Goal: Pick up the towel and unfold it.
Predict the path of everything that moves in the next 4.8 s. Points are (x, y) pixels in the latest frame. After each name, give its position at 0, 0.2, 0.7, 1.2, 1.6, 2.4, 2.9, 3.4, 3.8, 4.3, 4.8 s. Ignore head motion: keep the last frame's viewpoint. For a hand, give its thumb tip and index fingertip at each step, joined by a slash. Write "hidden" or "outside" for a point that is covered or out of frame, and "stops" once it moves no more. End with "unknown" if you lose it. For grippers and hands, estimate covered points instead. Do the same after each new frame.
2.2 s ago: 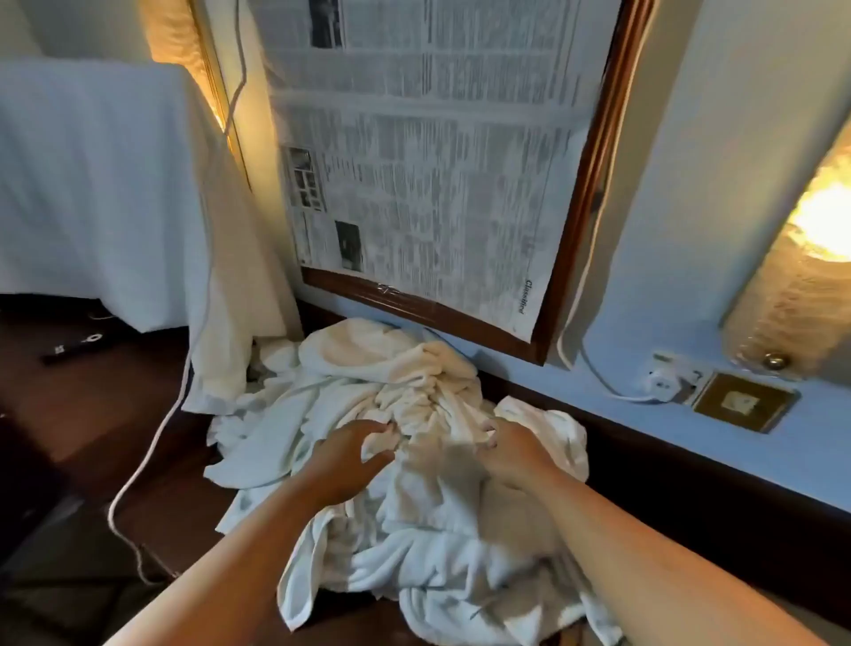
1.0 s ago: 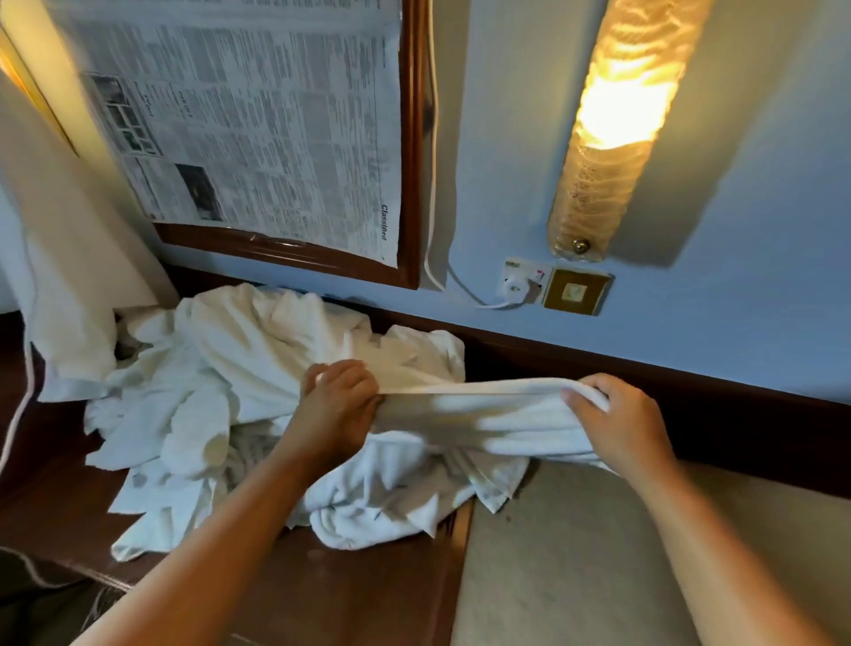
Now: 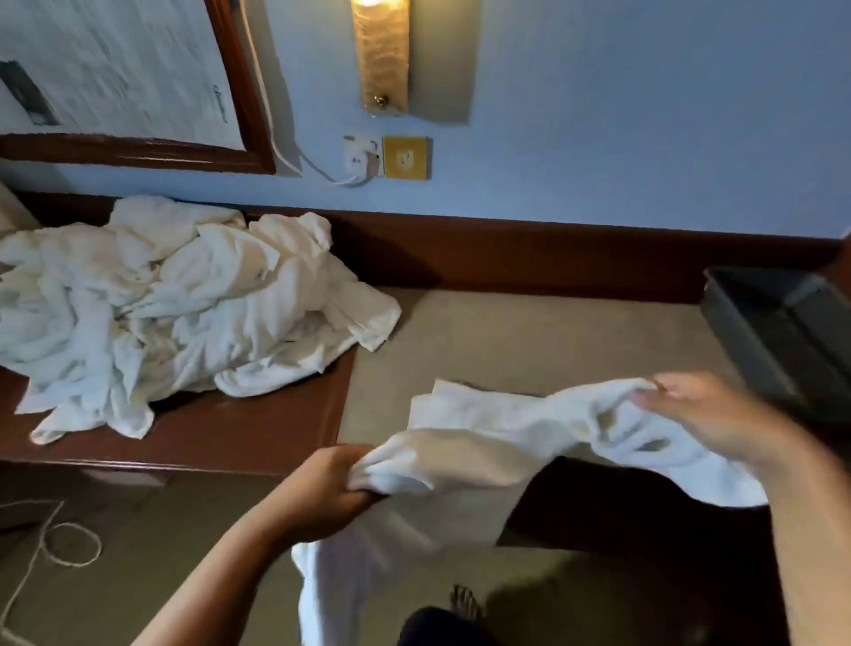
white towel: (492, 446) (475, 589) (408, 577) outside outside outside outside outside outside outside outside
left hand: (384, 489)/(386, 484) (414, 542)/(403, 527) (202, 434)/(180, 437) (581, 532)/(572, 533) (735, 598)/(724, 596) (845, 634)/outside (573, 506)/(562, 490) (726, 475)/(725, 519) outside outside outside
right hand: (621, 395)/(635, 415) (554, 595)/(566, 588) (788, 569)/(756, 541) (722, 574)/(726, 540) (779, 574)/(782, 592) outside/(755, 592) outside outside outside outside outside

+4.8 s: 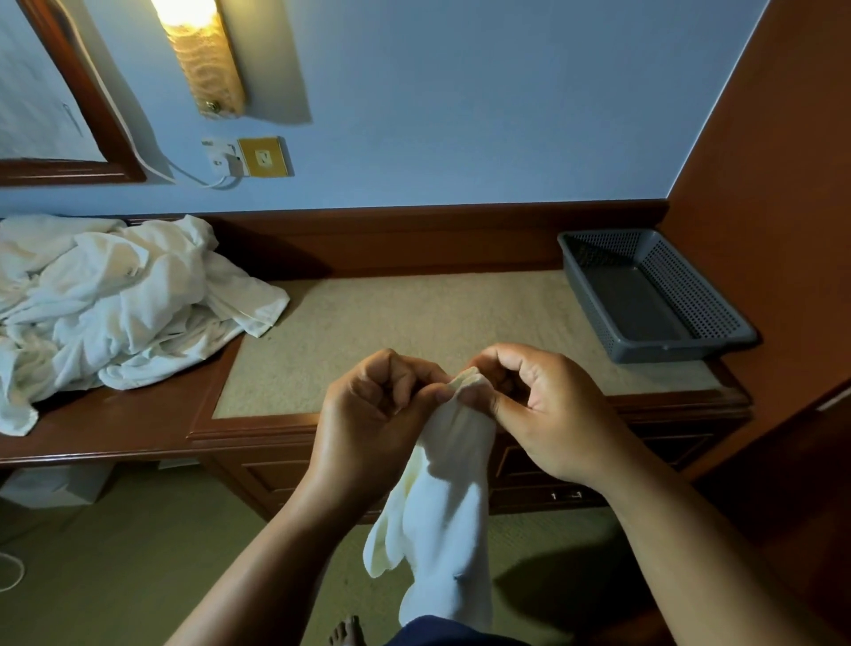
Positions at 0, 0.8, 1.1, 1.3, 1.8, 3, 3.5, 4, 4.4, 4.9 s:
white towel: (443, 506) (431, 470) (400, 489) (394, 498) (461, 538) (451, 562) (461, 537) (473, 542) (450, 535) (428, 517)
left hand: (437, 389)/(399, 407) (201, 534)/(193, 539) (157, 512)/(150, 523) (149, 496)/(161, 492) (306, 560)/(325, 540) (464, 514)/(447, 511) (436, 463)/(450, 453) (464, 445)/(460, 445) (386, 483)/(395, 494) (215, 543)/(227, 536)
right hand: (463, 385)/(460, 384) (625, 333)/(626, 331) (608, 376)/(606, 375) (596, 390)/(591, 392) (474, 418)/(495, 424) (500, 412)/(485, 422) (479, 421)/(476, 425) (477, 434)/(482, 438) (515, 410)/(500, 418) (581, 367)/(573, 365)

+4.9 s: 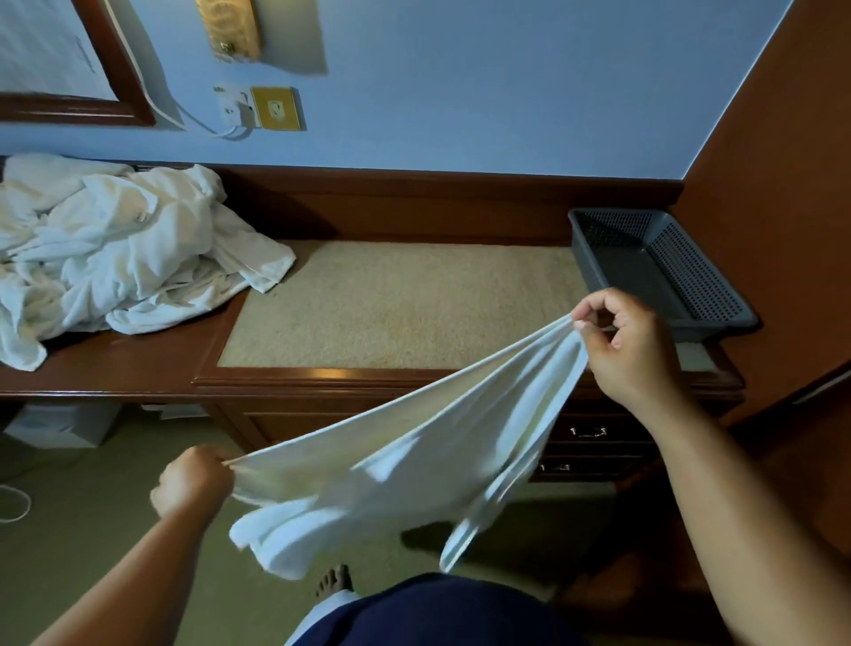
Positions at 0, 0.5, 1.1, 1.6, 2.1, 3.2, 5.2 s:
white towel: (425, 459) (468, 459) (459, 493) (438, 469) (452, 451) (407, 476) (405, 352)
left hand: (220, 475)/(231, 470) (434, 415)/(437, 401) (474, 418)/(472, 419) (393, 413)/(386, 438) (405, 504)/(387, 507) (194, 461)/(175, 471) (241, 256)/(240, 253)
right hand: (584, 324)/(577, 320) (453, 362)/(446, 362) (497, 344)/(487, 346) (537, 382)/(527, 396) (462, 353)/(498, 368) (564, 423)/(600, 420) (578, 257)/(579, 254)

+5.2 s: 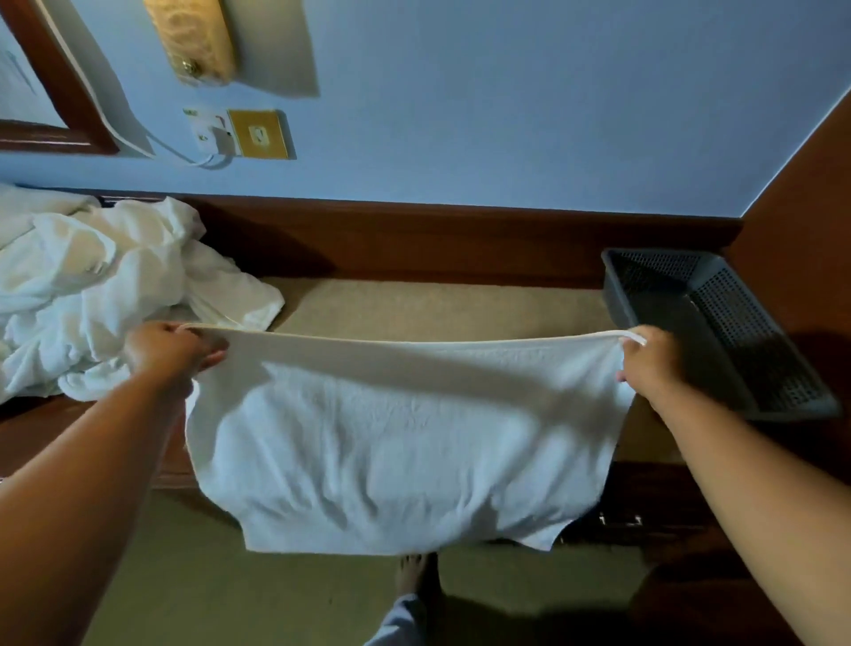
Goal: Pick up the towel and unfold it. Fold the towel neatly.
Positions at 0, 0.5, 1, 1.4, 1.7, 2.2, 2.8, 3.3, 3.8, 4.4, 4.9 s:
white towel: (406, 440) (415, 388) (417, 368) (425, 392) (408, 405) (408, 405) (424, 404) (425, 391) (425, 391) (425, 402) (456, 397)
left hand: (200, 340)/(201, 331) (263, 249)/(254, 242) (290, 244)/(286, 246) (307, 275)/(291, 268) (367, 339)/(365, 325) (404, 447)/(409, 427) (421, 477)/(410, 449) (298, 457)/(280, 441) (248, 419)/(220, 406) (263, 406)/(258, 404) (346, 450)/(353, 435)
right hand: (626, 343)/(626, 335) (582, 256)/(588, 252) (565, 242)/(574, 237) (537, 287)/(546, 279) (537, 361)/(554, 347) (579, 464)/(596, 473) (597, 480)/(614, 459) (440, 429)/(436, 407) (300, 377)/(286, 364) (294, 316)/(292, 323) (398, 292)/(389, 291)

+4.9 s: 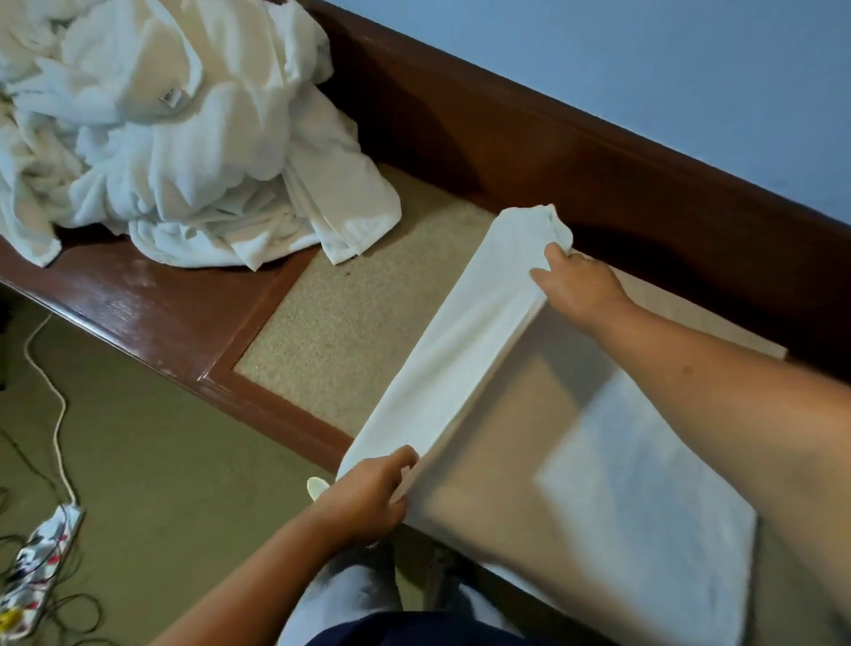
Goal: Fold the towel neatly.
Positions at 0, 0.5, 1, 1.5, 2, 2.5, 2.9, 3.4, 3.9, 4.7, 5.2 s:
white towel: (558, 426) (573, 441) (582, 440) (567, 455) (564, 462) (577, 440) (577, 440) (577, 440) (577, 440) (575, 447) (578, 451)
left hand: (407, 494)/(423, 478) (458, 575)/(463, 585) (419, 566)/(409, 550) outside/(381, 603) outside/(378, 626) (387, 562)/(389, 516) (513, 549)/(502, 476) (517, 454)/(507, 408) (571, 277)/(554, 233) (509, 473)/(483, 405) (493, 526)/(483, 467)
right hand: (562, 286)/(548, 274) (656, 406)/(649, 368) (548, 577)/(560, 579) outside outside (538, 626)/(559, 586) (544, 534)/(566, 481) (539, 451)/(564, 415) (634, 296)/(667, 289) (686, 599)/(735, 600) outside

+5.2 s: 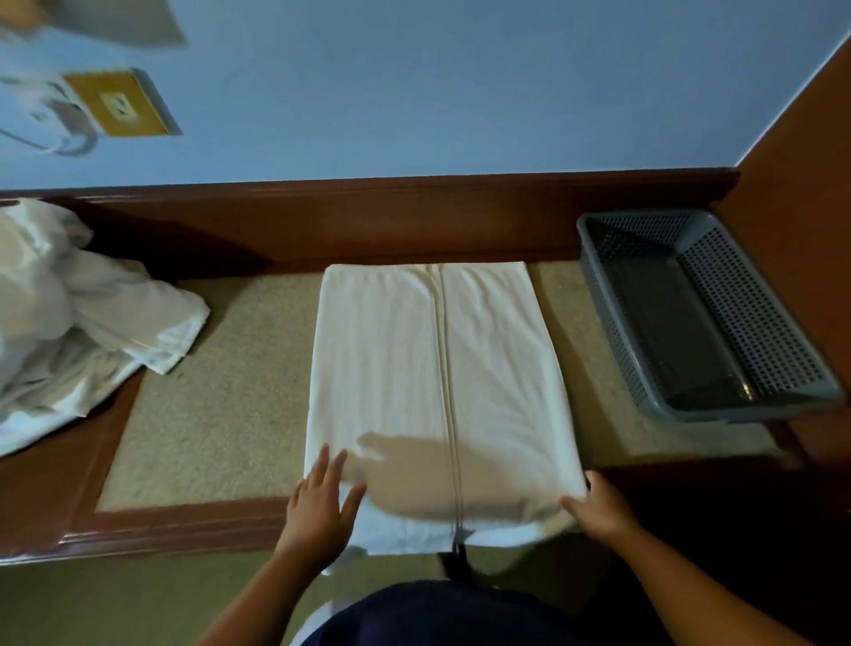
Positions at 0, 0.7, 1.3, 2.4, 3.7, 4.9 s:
white towel: (441, 406) (383, 425) (383, 413) (392, 375) (384, 379) (385, 399)
left hand: (362, 484)/(343, 449) (238, 560)/(234, 513) (307, 548)/(305, 503) (367, 440)/(374, 371) (360, 444)/(345, 452) (344, 533)/(326, 541)
right hand: (561, 504)/(578, 483) (331, 557)/(325, 512) (434, 533)/(424, 506) (460, 342)/(484, 311) (425, 426)/(416, 385) (423, 509)/(463, 516)

